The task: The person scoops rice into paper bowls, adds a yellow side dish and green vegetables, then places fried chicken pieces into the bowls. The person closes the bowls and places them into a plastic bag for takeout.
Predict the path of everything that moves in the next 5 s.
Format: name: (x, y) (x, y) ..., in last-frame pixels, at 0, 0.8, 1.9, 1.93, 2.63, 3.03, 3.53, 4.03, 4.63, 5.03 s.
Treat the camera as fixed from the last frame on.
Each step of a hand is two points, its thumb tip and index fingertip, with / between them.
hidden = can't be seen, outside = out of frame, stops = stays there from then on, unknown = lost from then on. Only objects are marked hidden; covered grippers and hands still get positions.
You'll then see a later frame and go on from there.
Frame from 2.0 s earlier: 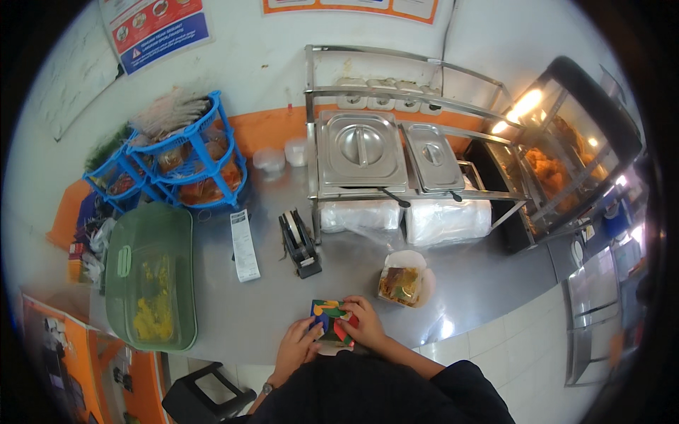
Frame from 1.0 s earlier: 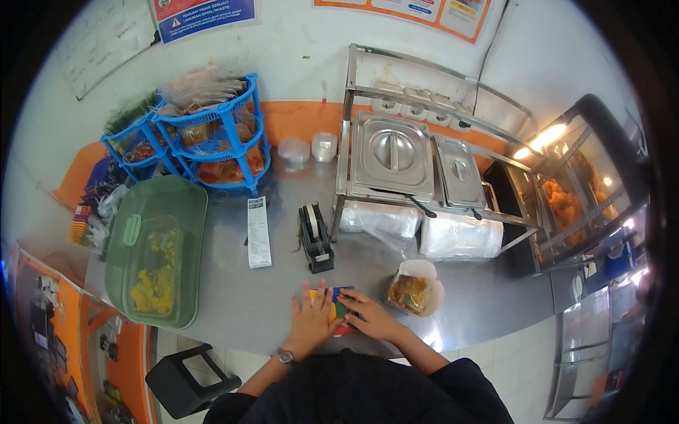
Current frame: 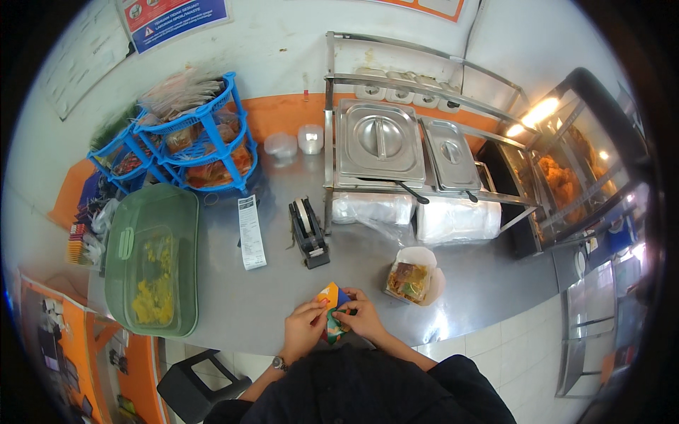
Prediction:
colorful paper takeout box: (333, 312) (338, 314) (270, 301) (260, 299) (217, 281) stops
colorful paper takeout box: (413, 279) (413, 279) (413, 279) (413, 279) (413, 279) (387, 288) (353, 298) (353, 308) (361, 310) (366, 308)
left hand: (325, 312)/(324, 307) (330, 314)/(326, 310) (267, 325)/(253, 311) (263, 327)/(246, 313) (229, 308)/(205, 285) (310, 316)/(294, 295) (314, 286)/(318, 279) (351, 309)/(338, 294) (350, 304)/(328, 283) (367, 313)/(360, 293)
right hand: (333, 316)/(336, 313) (339, 334)/(333, 306) (292, 329)/(280, 300) (280, 326)/(268, 297) (449, 275)/(448, 261) (408, 277)/(397, 263) (389, 281)/(380, 273) (363, 308)/(371, 303) (377, 317)/(377, 289) (383, 293)/(378, 283)

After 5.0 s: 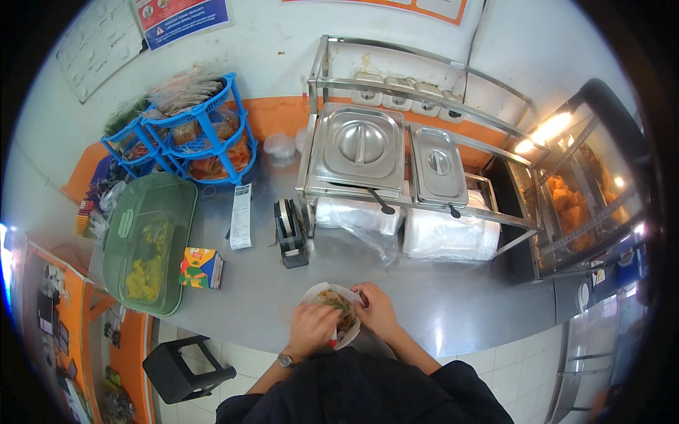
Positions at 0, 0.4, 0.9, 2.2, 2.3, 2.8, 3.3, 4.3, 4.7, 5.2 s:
colorful paper takeout box: (332, 314) (331, 315) (330, 317) (330, 318) (330, 318) (330, 316) (332, 318) (230, 296) stops
clear plastic bag: (365, 228) (365, 228) (365, 228) (365, 228) (365, 228) (365, 228) (365, 228) (367, 231) (363, 254) (344, 292)
left hand: (337, 320)/(332, 298) (338, 324)/(337, 311) (329, 315)/(309, 286) (323, 317)/(323, 312) (324, 318)/(322, 313) (323, 319)/(321, 315) (325, 319)/(325, 313) (258, 346)/(257, 340) (325, 312)/(332, 304) (329, 330)/(318, 308)
right hand: (358, 302)/(353, 291) (348, 318)/(342, 313) (347, 330)/(338, 321) (330, 318)/(334, 318) (331, 319)/(333, 317) (332, 320)/(329, 308) (336, 328)/(330, 312) (369, 212)/(373, 205) (355, 286)/(356, 283) (361, 288)/(381, 264)

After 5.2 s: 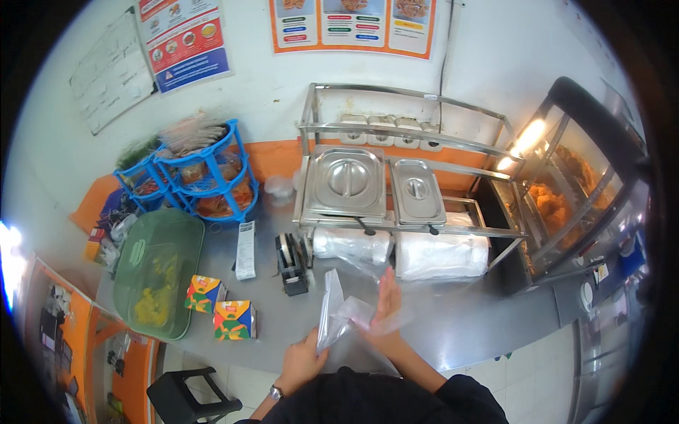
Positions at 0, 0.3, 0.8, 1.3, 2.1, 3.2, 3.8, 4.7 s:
clear plastic bag: (342, 315) (299, 328) (237, 398) hidden hidden outside (183, 421) (150, 412)
left hand: (328, 350)/(318, 330) (296, 359)/(282, 337) outside/(223, 410) outside outside outside outside outside
right hand: (355, 307)/(372, 284) (374, 287)/(373, 279) (257, 377)/(251, 375) outside outside outside outside outside

